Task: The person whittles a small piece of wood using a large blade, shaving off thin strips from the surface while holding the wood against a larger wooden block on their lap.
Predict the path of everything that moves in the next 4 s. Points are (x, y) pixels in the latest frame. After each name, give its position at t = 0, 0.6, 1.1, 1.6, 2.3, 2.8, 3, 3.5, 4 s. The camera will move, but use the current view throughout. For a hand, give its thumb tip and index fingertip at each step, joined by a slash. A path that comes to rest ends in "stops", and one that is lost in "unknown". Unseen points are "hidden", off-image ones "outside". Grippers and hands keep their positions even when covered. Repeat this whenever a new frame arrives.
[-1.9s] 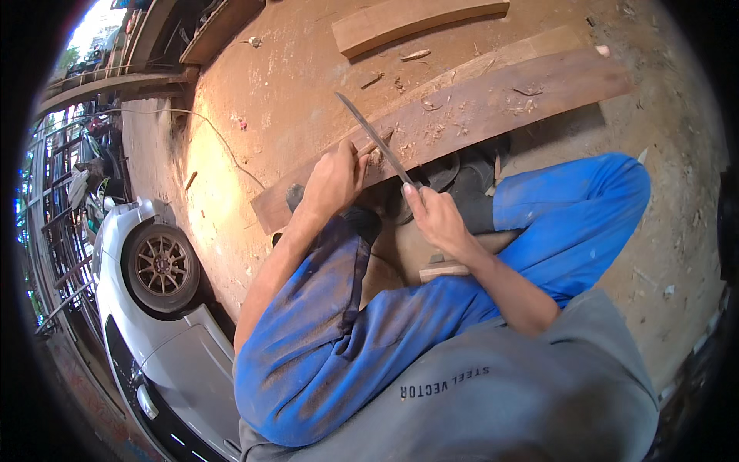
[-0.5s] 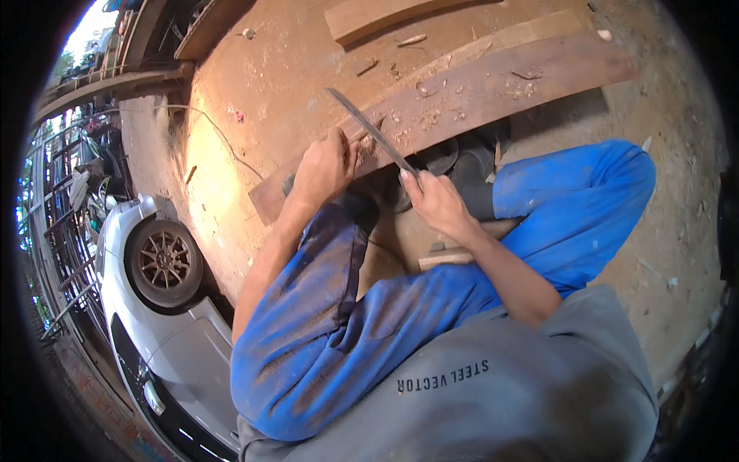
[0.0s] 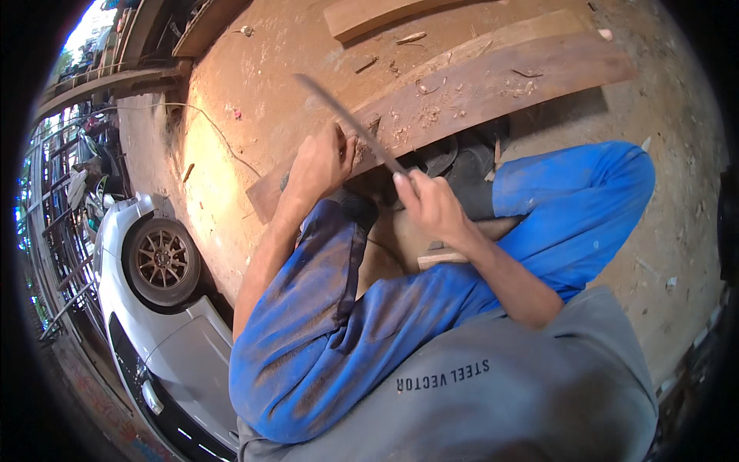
machete with wooden handle: (369, 140) (415, 147) (396, 168) (397, 165) (408, 149) (382, 153) (389, 156) (387, 152) (443, 122)
small tapered wood piece: (356, 134) (348, 137) (350, 142) (352, 140) (344, 144) (351, 141) (351, 142) (350, 142) (386, 140)
left hand: (351, 143)/(335, 144) (354, 137)/(337, 144) (353, 134)/(339, 143) (349, 139)/(333, 145) (328, 147)/(321, 156) (339, 141)/(333, 161) (340, 143)/(331, 159) (341, 141)/(332, 148) (373, 160)/(370, 154)
right hand: (396, 183)/(409, 191) (433, 190)/(436, 194) (420, 198)/(424, 210) (425, 196)/(430, 208) (426, 184)/(430, 195) (418, 194)/(418, 193) (415, 194)/(422, 195) (415, 186)/(420, 197) (439, 158)/(437, 176)

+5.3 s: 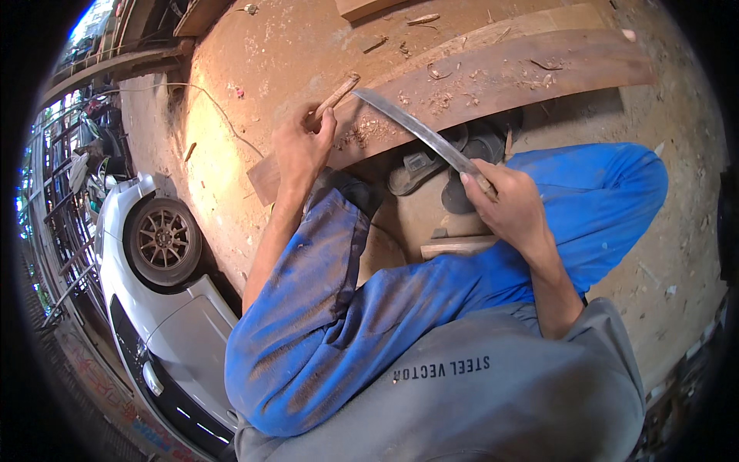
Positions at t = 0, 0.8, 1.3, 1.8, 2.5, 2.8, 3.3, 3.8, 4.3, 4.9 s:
machete with wooden handle: (433, 140) (431, 139) (426, 149) (433, 147) (481, 106) (441, 115) (419, 146) (455, 111) (484, 112) (517, 108)
small tapered wood piece: (336, 97) (343, 101) (344, 104) (344, 102) (407, 148) (417, 172) (420, 188) (421, 173) (432, 167) (421, 156)
left hand: (329, 111)/(320, 107) (337, 114)/(330, 107) (339, 116)/(334, 112) (340, 113)/(333, 109) (393, 155)/(398, 150) (404, 173)/(408, 167) (408, 186)/(412, 182) (409, 176)/(411, 167) (412, 180)/(414, 166) (403, 166)/(405, 152)
right hand: (468, 179)/(476, 165) (465, 180)/(471, 178) (457, 181)/(454, 204) (465, 171)/(451, 195) (470, 146)/(466, 146) (447, 173)/(445, 170) (440, 193)/(436, 192) (456, 163)/(446, 172) (475, 141)/(461, 150) (491, 127)/(482, 138)

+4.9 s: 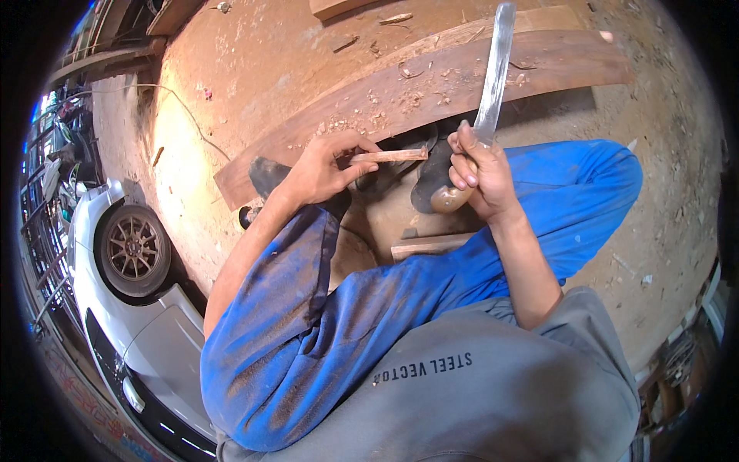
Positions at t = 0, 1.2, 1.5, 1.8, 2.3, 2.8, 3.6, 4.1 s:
machete with wooden handle: (490, 106) (419, 103) (428, 100) (449, 97) (419, 106) (426, 127) (398, 138) (402, 160)
small tapered wood piece: (390, 156) (383, 157) (389, 155) (390, 154) (372, 114) (359, 142) stops
left hand: (372, 166)/(374, 152) (368, 161)/(361, 148) (367, 164)/(365, 147) (382, 169)/(380, 162) (359, 131)/(353, 127) (351, 139)/(339, 147) (347, 131)/(344, 100) (348, 132)/(349, 96)
right hand: (462, 125)/(453, 136) (416, 167)/(407, 157) (418, 162)/(412, 154) (428, 149)/(421, 147) (441, 140)/(415, 147) (451, 164)/(438, 159) (418, 179)/(410, 167) (441, 200)/(427, 189)

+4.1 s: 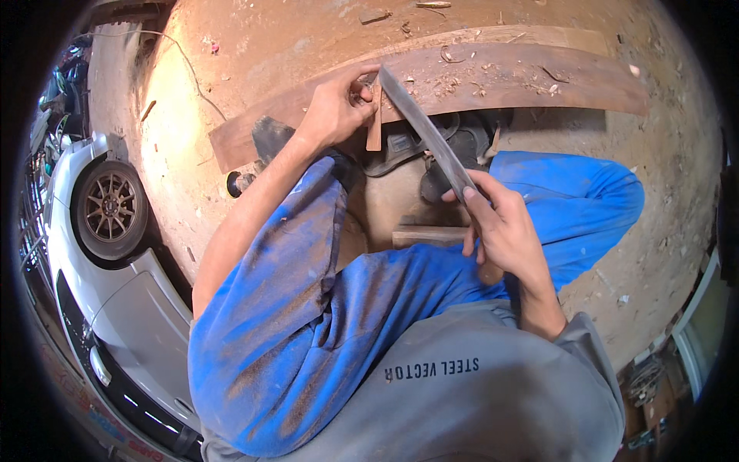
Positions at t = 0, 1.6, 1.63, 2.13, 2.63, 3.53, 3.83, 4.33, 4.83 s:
machete with wooden handle: (434, 142) (423, 126) (422, 127) (399, 135) (402, 137) (489, 143) (489, 152) (494, 152) (483, 148)
small tapered wood piece: (375, 115) (378, 113) (378, 112) (379, 118) (393, 112) (390, 105) (383, 102) (377, 93) hidden
left hand: (372, 105)/(380, 67) (361, 81)/(360, 76) (359, 79)/(359, 78) (349, 69)/(356, 81) (355, 70)/(359, 78) (399, 89)/(399, 76) (394, 89)/(399, 78) (385, 93)/(395, 82) (385, 97)/(391, 84)
right hand: (471, 190)/(452, 177) (467, 181)/(445, 143) (465, 183)/(444, 145) (442, 215)/(424, 158) (448, 211)/(431, 160) (521, 217)/(517, 180) (533, 218)/(525, 183) (539, 210)/(529, 178) (526, 197)/(515, 172)

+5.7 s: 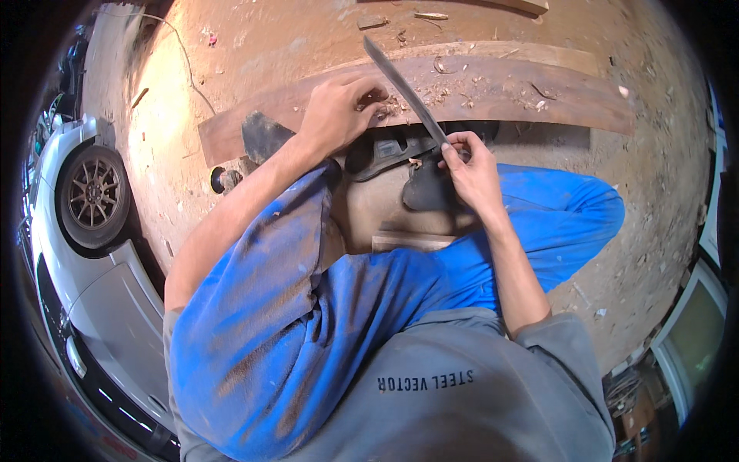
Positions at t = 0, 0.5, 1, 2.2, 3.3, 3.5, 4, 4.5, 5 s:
machete with wooden handle: (423, 113) (420, 105) (417, 93) (400, 93) stops
small tapered wood piece: hidden hidden (364, 92) (387, 104) (386, 101) (386, 102) (385, 102) (381, 104) (373, 110)
left hand: (380, 106)/(380, 93) (381, 116)/(389, 104) (384, 129)/(397, 118) (386, 143)/(386, 141) (386, 137)/(381, 154) (386, 137)/(379, 154) (381, 142)/(385, 151) (372, 147)/(367, 150) (382, 149)/(361, 151)
right hand: (446, 144)/(448, 142) (448, 135)/(452, 130) (414, 124)/(407, 131) (402, 136)/(403, 131) (389, 142)/(407, 141) (387, 142)/(406, 140) (387, 144)/(403, 138) (382, 150)/(396, 144) (374, 160)/(387, 149)

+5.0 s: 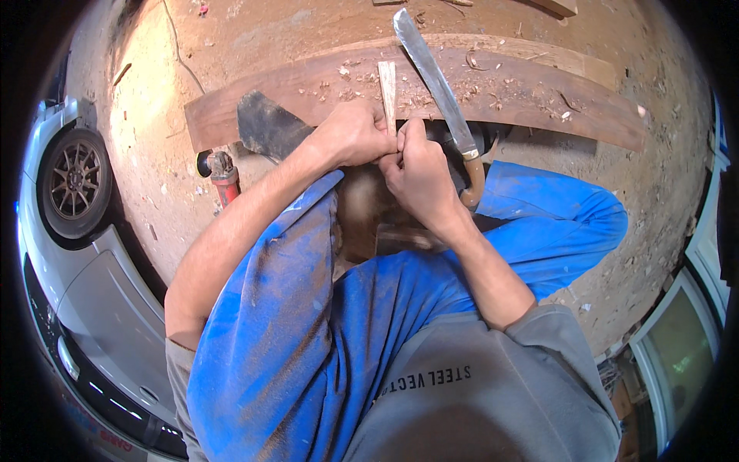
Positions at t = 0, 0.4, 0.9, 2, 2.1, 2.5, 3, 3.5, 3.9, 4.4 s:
machete with wooden handle: (445, 100) (445, 100) (445, 100) (449, 109) (454, 112) (505, 126) (507, 154) (469, 115) (451, 81) (448, 75)
small tapered wood piece: (389, 97) (393, 87) (396, 73) (378, 78) (373, 81) (376, 101) (385, 113) (393, 119) stops
left hand: (399, 143)/(374, 143) (397, 131)/(374, 134) (386, 127)/(379, 103) (345, 56)/(348, 50) (336, 52)/(343, 47) (364, 60)/(368, 48) (362, 78)/(362, 67) (365, 82)/(363, 68) stops
right hand: (389, 154)/(406, 145) (392, 143)/(410, 128) (407, 104)/(415, 101) (454, 159)/(469, 142) (457, 166)/(472, 146) (535, 223)/(540, 187) (575, 231)/(601, 173) (600, 66)/(555, 131) outside/(549, 84) outside/(524, 70)

